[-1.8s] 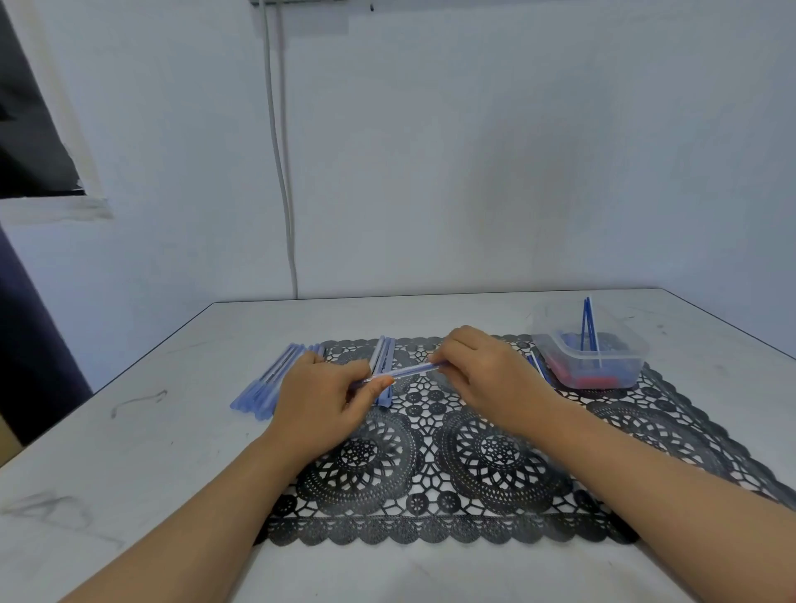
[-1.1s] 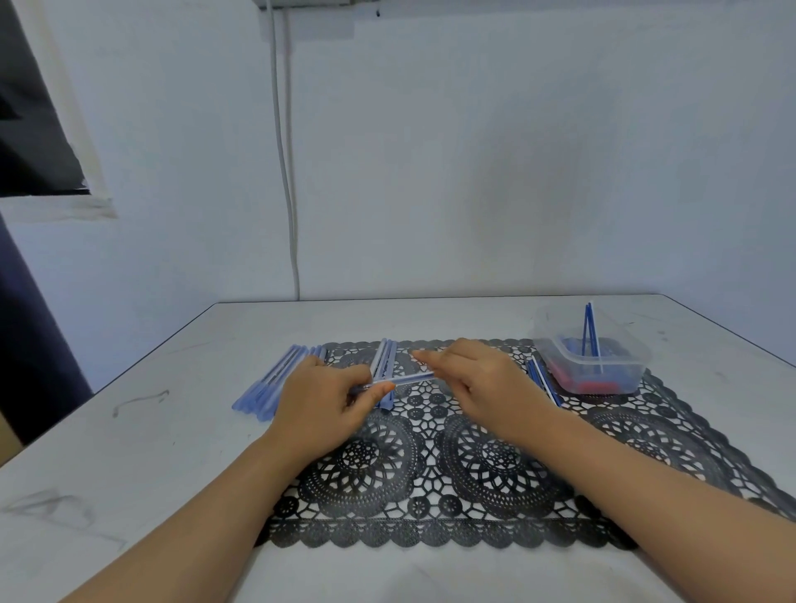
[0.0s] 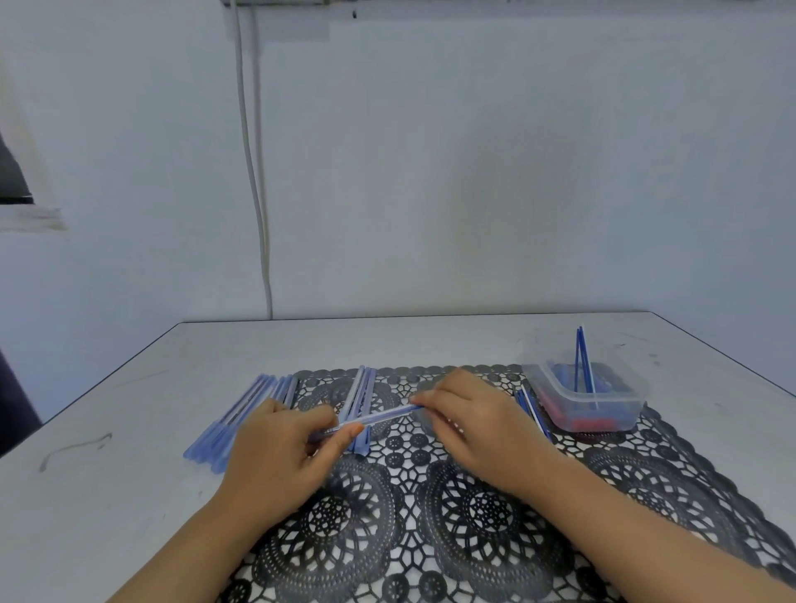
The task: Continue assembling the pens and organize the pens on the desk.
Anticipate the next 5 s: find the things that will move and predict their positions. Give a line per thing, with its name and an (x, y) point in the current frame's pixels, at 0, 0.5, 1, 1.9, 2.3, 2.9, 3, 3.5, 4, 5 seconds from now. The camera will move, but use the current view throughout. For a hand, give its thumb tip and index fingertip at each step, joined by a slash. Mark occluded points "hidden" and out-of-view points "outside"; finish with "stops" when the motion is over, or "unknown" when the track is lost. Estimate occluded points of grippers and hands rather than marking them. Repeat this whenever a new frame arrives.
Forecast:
translucent blue pen barrel: (362, 421) (361, 424) (364, 424) (359, 415) (351, 404) (342, 403) (346, 404) (357, 417) (360, 422) (353, 412)
blue ink refill: hidden hidden hidden (397, 400) (386, 389) (378, 386) (380, 386) (392, 404) (411, 409) (515, 424)
left hand: (356, 423)/(319, 453) (357, 421)/(323, 455) (360, 424)/(323, 456) (352, 419)/(318, 453) (346, 409)/(308, 448) (337, 408)/(308, 444) (338, 409)/(307, 445) (352, 419)/(311, 455) (357, 424)/(314, 456) (348, 414)/(311, 449)
right hand: (425, 411)/(411, 399) (437, 415)/(413, 402) (446, 411)/(413, 402) (454, 383)/(441, 351) (460, 380)/(450, 373) (452, 420)/(444, 415) (455, 406)/(452, 413) (441, 407)/(408, 372) (422, 409)/(405, 386) (511, 392)/(502, 410)

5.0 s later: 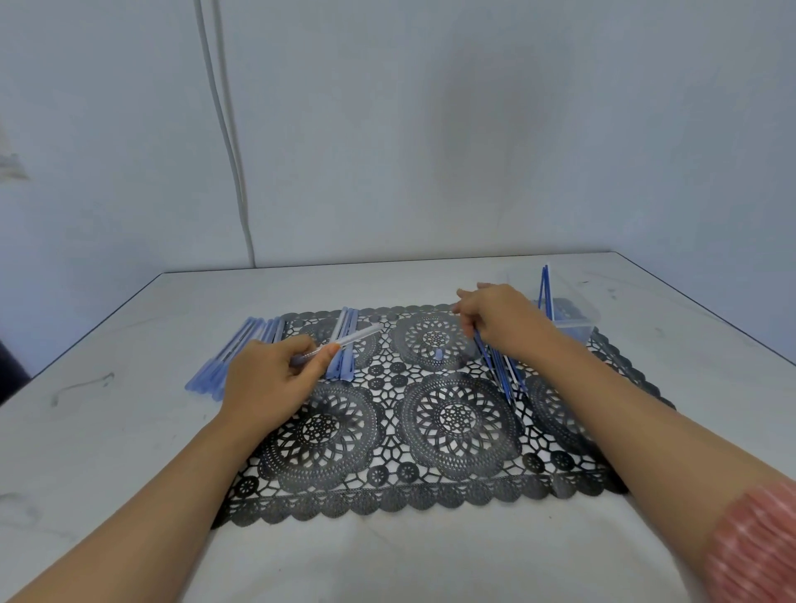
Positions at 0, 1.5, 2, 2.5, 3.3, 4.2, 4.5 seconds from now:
blue ink refill: hidden (526, 281) (496, 238) (477, 269) (446, 321) (404, 327) (372, 343)
right hand: (480, 325)/(471, 339) (505, 288)/(526, 306) (501, 260)/(485, 243) (449, 322)/(393, 298) (434, 337)/(387, 315) (396, 326)/(428, 323) (402, 341)/(404, 331)

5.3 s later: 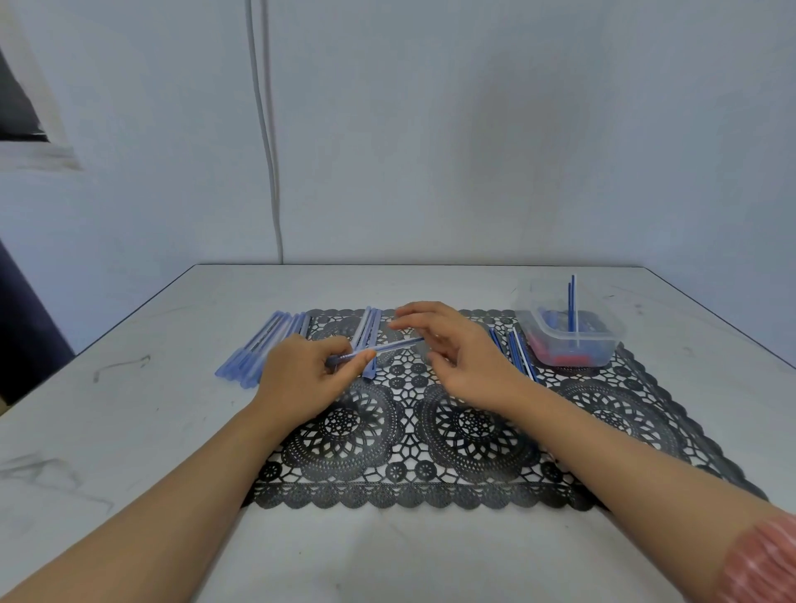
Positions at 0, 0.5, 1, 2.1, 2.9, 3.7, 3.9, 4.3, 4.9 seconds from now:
small blue pen tip: hidden hidden (446, 358) (424, 336) (418, 340) (423, 349) (420, 345) (422, 346) (387, 305)
left hand: (370, 351)/(335, 379) (368, 348)/(332, 377) (367, 347)/(330, 376) (368, 351)/(334, 380) (370, 351)/(335, 380) (375, 356)/(350, 379) (371, 352)/(340, 378) (372, 353)/(347, 378) (364, 342)/(360, 334)
right hand: (431, 350)/(388, 324) (446, 328)/(440, 320) (447, 351)/(442, 348) (425, 341)/(414, 318) (417, 338)/(416, 344) (424, 330)/(431, 357) (418, 339)/(424, 348) (421, 340)/(423, 354) (416, 340)/(415, 355)

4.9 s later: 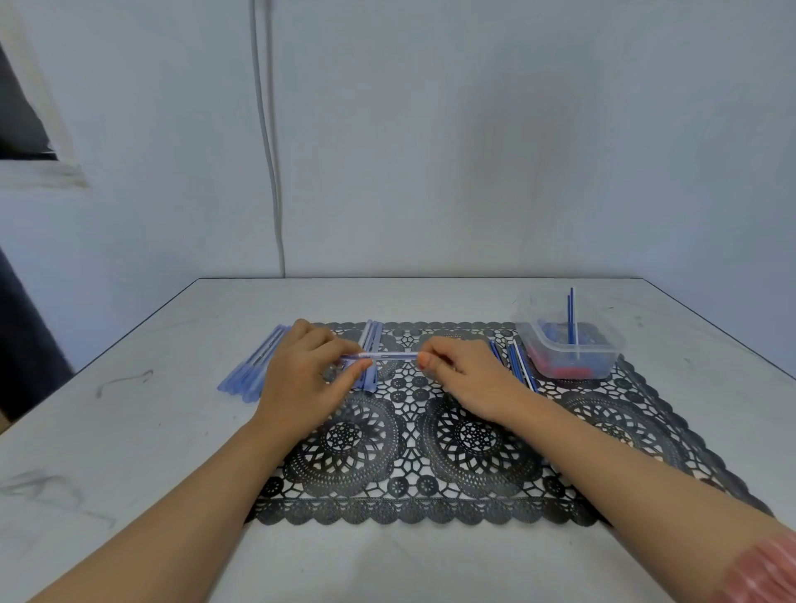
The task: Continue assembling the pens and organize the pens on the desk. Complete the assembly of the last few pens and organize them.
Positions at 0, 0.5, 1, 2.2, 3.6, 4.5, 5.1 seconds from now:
translucent blue pen barrel: (379, 356) (332, 322) (312, 342) stops
small blue pen tip: (387, 318) (362, 288) (326, 325) (316, 325) stops
translucent blue pen barrel: hidden hidden hidden (369, 353) (406, 353) (386, 355) (382, 361)
left hand: (365, 356)/(361, 348) (328, 340)/(327, 316) (307, 354)/(317, 342) (328, 359)/(330, 336) (399, 376)/(394, 349) (377, 356)/(371, 362) (375, 360)/(366, 374)
right hand: (417, 353)/(415, 368) (401, 399)/(405, 353) (401, 400)/(403, 354) (378, 414)/(358, 371) (399, 364)/(404, 348) (431, 345)/(426, 338) (426, 364)/(422, 352)

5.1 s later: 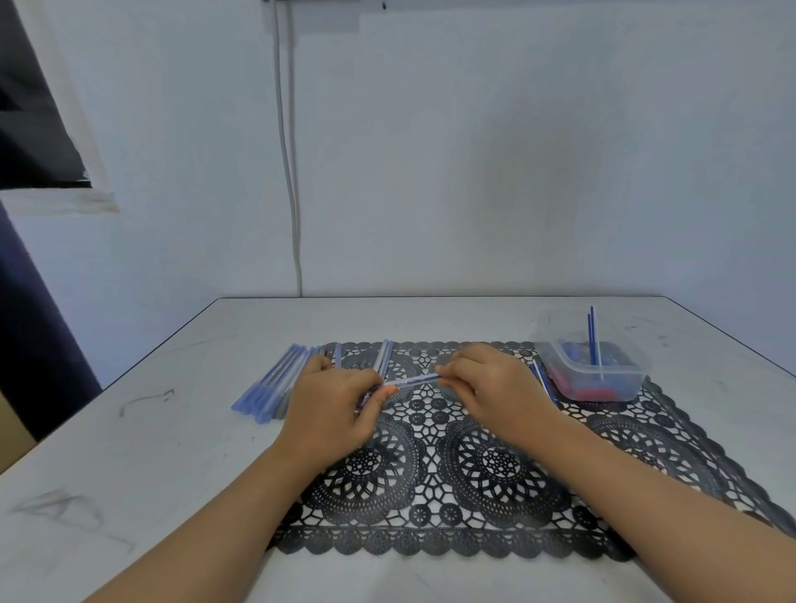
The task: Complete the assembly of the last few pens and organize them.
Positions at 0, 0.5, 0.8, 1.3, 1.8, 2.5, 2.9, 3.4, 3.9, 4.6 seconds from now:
translucent blue pen barrel: (400, 383) (402, 378) (399, 377) (391, 369) (389, 368) (387, 367) (370, 360) (369, 362) (369, 362) (376, 371)
blue ink refill: hidden hidden hidden hidden hidden hidden (403, 350) (402, 352) (402, 352) (408, 365)
left hand: (394, 382)/(384, 396) (393, 379)/(386, 392) (393, 378)/(381, 393) (382, 369)/(376, 366) (376, 368)/(375, 366) (375, 367)/(373, 365) (366, 360)/(364, 365) (366, 361)/(363, 368) (367, 362)/(365, 370) (380, 370)/(376, 376)
right hand: (445, 386)/(440, 373) (435, 383)/(434, 349) (440, 372)/(433, 358) (454, 380)/(435, 354) (449, 376)/(435, 365) (447, 367)/(431, 357) (483, 372)/(440, 322) (443, 381)/(444, 385) (446, 382)/(440, 384) (443, 377)/(424, 350)

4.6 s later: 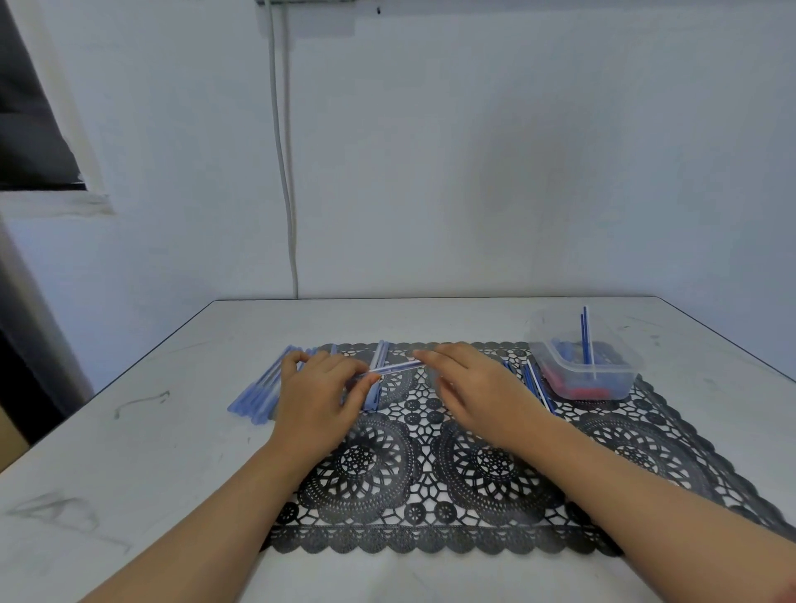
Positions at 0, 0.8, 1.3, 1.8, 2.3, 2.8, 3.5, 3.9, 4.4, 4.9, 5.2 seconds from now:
translucent blue pen barrel: (372, 372) (374, 364) (367, 363) (372, 360) (371, 360) (367, 360) (373, 363) (382, 371) (390, 372) stops
blue ink refill: (403, 366) (516, 380) (522, 415) (512, 397) (512, 397) (512, 397) (512, 397) (512, 397) hidden hidden hidden
blue ink refill: hidden hidden hidden hidden (581, 334) (580, 313) (578, 284) (554, 305) (524, 332) (494, 358) (493, 359)
left hand: (375, 370)/(371, 377) (364, 367)/(362, 372) (358, 366)/(356, 367) (363, 364)/(362, 365) (365, 365)/(363, 366) (363, 364)/(360, 365) (367, 366)/(364, 369) (374, 374)/(372, 375) (380, 378)/(378, 376) (383, 380)/(381, 376) (386, 381)/(385, 374)
right hand: (438, 377)/(419, 350) (530, 345)/(507, 357) (523, 395)/(515, 405) (555, 320)/(529, 326) (577, 350)/(599, 359) (575, 354)/(599, 359) (578, 300)/(560, 287) (483, 348)/(488, 338) (503, 374)/(447, 341) (499, 379)/(441, 349) (490, 378)/(443, 351)

